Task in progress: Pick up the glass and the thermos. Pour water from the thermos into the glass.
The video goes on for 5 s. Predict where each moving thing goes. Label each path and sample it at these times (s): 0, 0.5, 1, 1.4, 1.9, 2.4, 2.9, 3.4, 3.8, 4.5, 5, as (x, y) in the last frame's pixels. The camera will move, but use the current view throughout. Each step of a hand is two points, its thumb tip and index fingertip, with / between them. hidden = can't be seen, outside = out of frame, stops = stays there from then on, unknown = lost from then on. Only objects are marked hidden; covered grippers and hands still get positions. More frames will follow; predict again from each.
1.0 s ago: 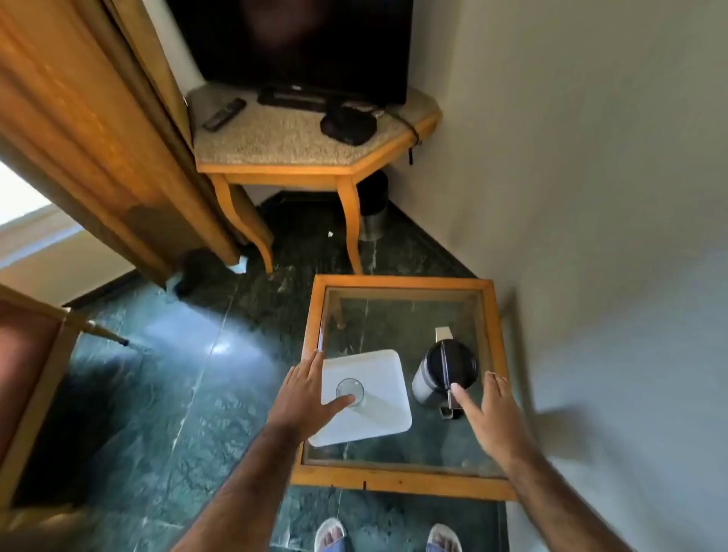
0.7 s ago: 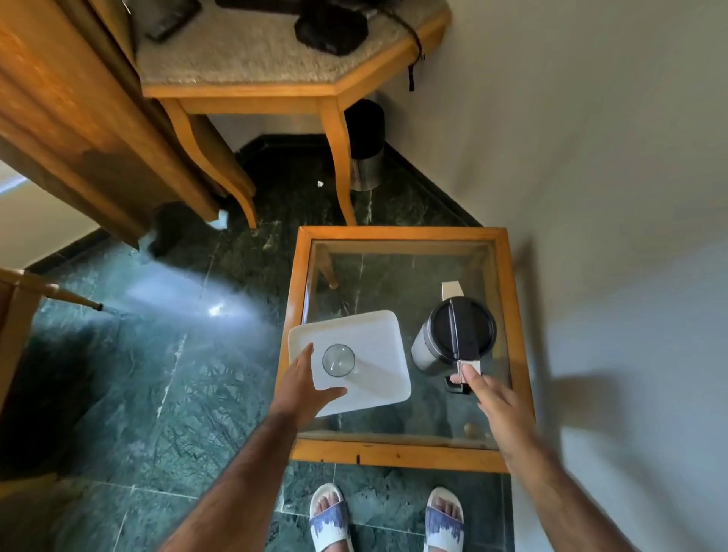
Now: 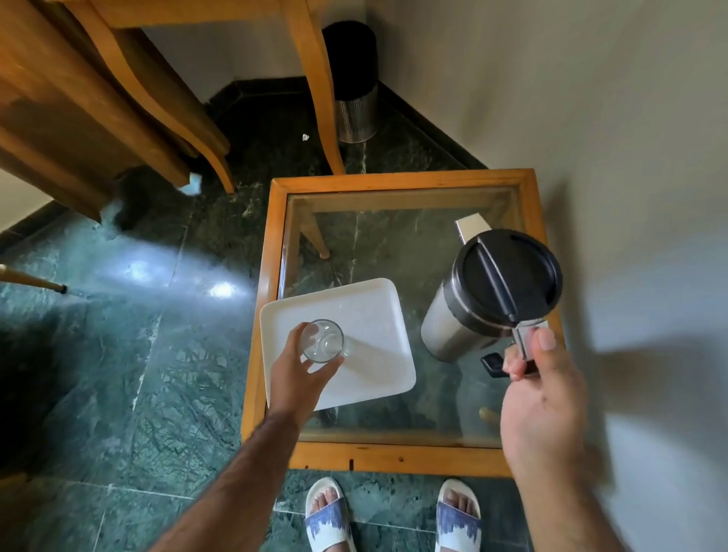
clear drinking glass: (323, 341) (311, 286) hidden hidden hidden hidden hidden hidden hidden hidden hidden
steel thermos with black lid: (483, 298) (535, 242) hidden hidden hidden hidden hidden hidden hidden hidden hidden
left hand: (343, 362)/(318, 330) (346, 316)/(305, 266) (224, 148)/outside unknown
right hand: (538, 329)/(515, 351) (666, 264)/(654, 302) unknown

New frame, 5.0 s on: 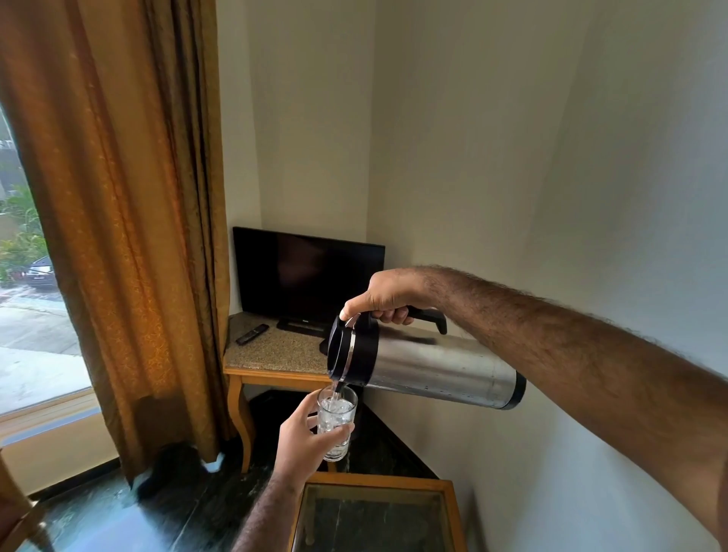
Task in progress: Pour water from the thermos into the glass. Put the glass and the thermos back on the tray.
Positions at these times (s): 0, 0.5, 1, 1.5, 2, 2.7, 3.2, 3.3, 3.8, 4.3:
clear drinking glass: (336, 423) (334, 421) (334, 420) (330, 416) (330, 418) (332, 493) outside outside outside outside
steel thermos with black lid: (427, 366) (425, 366) (422, 368) (420, 394) (413, 411) (417, 474) (421, 518) (422, 522) (415, 537) (416, 540)
left hand: (353, 428)/(335, 394) (352, 427)/(333, 390) (350, 429)/(332, 392) (348, 421)/(327, 387) (347, 432)/(324, 400) (349, 510)/(329, 482) outside/(329, 550) outside outside outside
right hand: (342, 315)/(373, 318) (344, 315)/(368, 323) (342, 320)/(374, 320) (360, 327)/(396, 330) (420, 341)/(429, 366) (445, 464)/(440, 480) (449, 533)/(440, 535) (450, 541)/(439, 543) outside outside

